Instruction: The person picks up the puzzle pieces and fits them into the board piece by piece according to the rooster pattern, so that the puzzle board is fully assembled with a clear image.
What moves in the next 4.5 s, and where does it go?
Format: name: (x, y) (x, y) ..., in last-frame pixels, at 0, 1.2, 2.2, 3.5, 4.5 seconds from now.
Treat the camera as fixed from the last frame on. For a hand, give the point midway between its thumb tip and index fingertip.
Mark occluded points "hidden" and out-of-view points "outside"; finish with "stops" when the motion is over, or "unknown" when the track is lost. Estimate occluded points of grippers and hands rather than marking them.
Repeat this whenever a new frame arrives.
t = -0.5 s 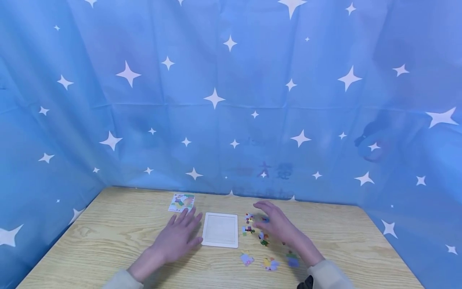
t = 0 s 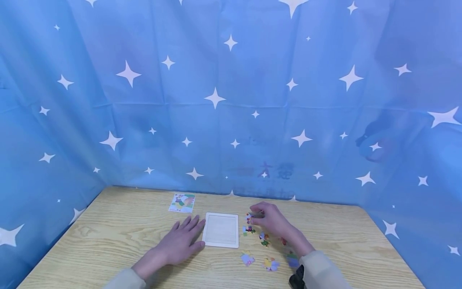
rooster head corner puzzle piece: (250, 219) (250, 219) (250, 216) (243, 215) (217, 218)
right hand: (255, 215) (252, 219) (252, 217) (248, 211) (221, 213)

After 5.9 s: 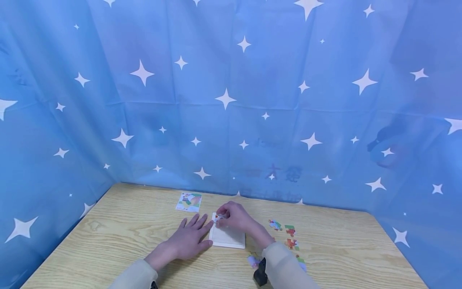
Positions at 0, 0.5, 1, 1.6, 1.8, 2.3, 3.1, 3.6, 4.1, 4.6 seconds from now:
right hand: (222, 220) (222, 222) (224, 221) (223, 220) (230, 214) (265, 213) (281, 224) stops

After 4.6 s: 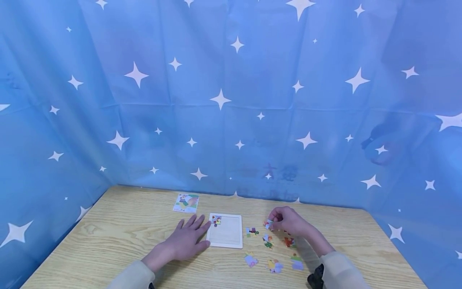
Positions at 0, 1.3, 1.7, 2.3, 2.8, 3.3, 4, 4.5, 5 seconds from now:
blue and green edge puzzle piece: (270, 225) (236, 221) (228, 220) stops
right hand: (275, 225) (242, 219) (235, 219) (231, 219) (230, 219) (230, 218) (230, 222) (229, 222) (240, 216)

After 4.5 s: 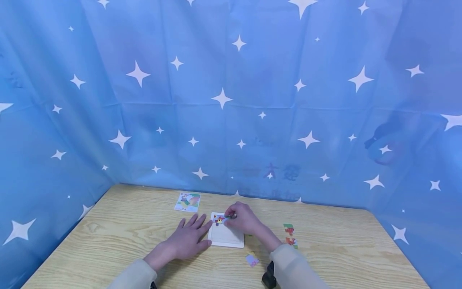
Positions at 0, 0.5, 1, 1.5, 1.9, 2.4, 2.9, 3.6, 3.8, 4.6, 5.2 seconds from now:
green and red corner puzzle piece: (289, 229) (289, 229) (289, 229) (289, 228) (290, 229) (291, 225) (283, 225) (263, 223) (258, 223) (249, 221) (244, 220)
right hand: (230, 221) (241, 215) (274, 216) (292, 227) (293, 230) (295, 228) (288, 223) (267, 221) (263, 220) (255, 217) (249, 216)

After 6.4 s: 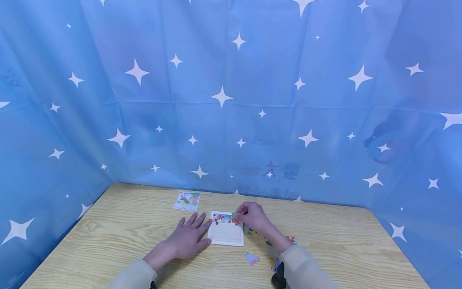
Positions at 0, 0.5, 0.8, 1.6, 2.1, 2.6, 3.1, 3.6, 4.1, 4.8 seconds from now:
dark red, blue and green edge puzzle piece: (250, 230) (250, 230) (250, 230) (250, 230) (250, 230) (250, 230) (250, 230) (252, 230) (252, 229) (243, 221)
right hand: (242, 216) (241, 217) (240, 217) (239, 220) (240, 220) (256, 214) (259, 228) (259, 232) (260, 229) (252, 221)

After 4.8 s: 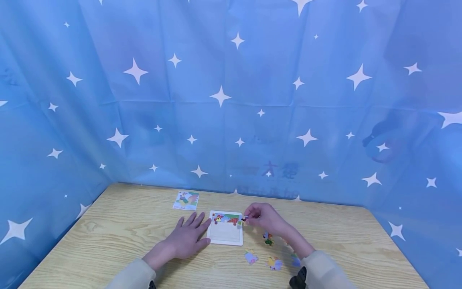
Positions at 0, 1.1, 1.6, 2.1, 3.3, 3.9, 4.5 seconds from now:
dark red, blue and green edge puzzle piece: (242, 221) (224, 223) (219, 222) (216, 225) stops
right hand: (251, 220) (232, 223) (227, 223) (223, 225) (224, 225) (222, 225) (222, 220)

